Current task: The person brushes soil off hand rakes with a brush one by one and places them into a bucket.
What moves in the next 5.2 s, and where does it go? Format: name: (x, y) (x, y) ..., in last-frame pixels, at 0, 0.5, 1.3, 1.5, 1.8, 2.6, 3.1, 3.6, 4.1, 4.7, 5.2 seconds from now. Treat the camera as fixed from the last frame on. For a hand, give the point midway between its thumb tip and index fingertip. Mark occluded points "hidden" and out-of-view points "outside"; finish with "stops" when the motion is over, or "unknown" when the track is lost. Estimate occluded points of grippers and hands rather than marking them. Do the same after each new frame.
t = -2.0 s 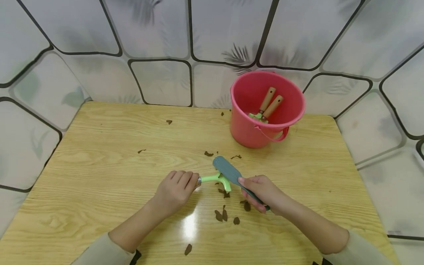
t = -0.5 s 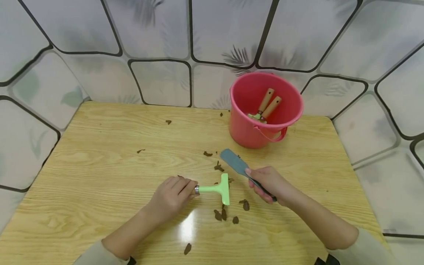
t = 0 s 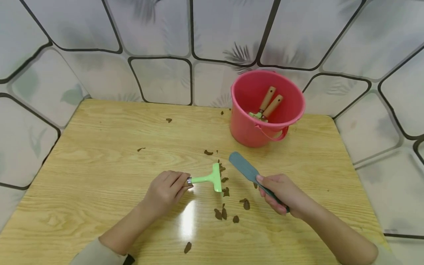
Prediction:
light green hand rake: (204, 179) (206, 164) (219, 183) (215, 180) (202, 172) (201, 154) (213, 166) (215, 181) (219, 193) (214, 179) (214, 177)
gray-blue cleaning brush: (256, 178) (252, 185) (237, 172) (243, 162) (249, 170) (243, 183) (241, 178) (242, 170) (244, 167) (246, 197) (253, 214)
left hand: (191, 179) (193, 168) (204, 178) (200, 177) (190, 173) (190, 159) (199, 167) (202, 181) (203, 186) (200, 177) (199, 175)
right hand: (260, 187) (258, 193) (242, 173) (247, 163) (253, 171) (247, 187) (244, 181) (245, 174) (247, 173) (252, 208) (256, 225)

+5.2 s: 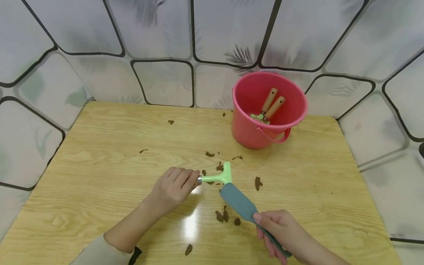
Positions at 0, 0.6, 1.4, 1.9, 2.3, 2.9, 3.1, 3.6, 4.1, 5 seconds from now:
light green hand rake: (214, 179) (218, 188) (222, 185) (223, 178) (227, 168) (240, 141) (244, 123) (254, 104) (259, 113) hidden
gray-blue cleaning brush: (254, 216) (249, 200) (254, 180) (263, 179) (272, 181) (284, 184) (287, 186) (290, 187) (301, 185) (301, 180)
left hand: (200, 176) (204, 183) (206, 179) (207, 172) (211, 163) (224, 137) (227, 121) (236, 102) (244, 105) (278, 110)
right hand: (256, 227) (251, 210) (254, 186) (262, 185) (271, 187) (282, 191) (286, 192) (290, 192) (303, 192) (300, 186)

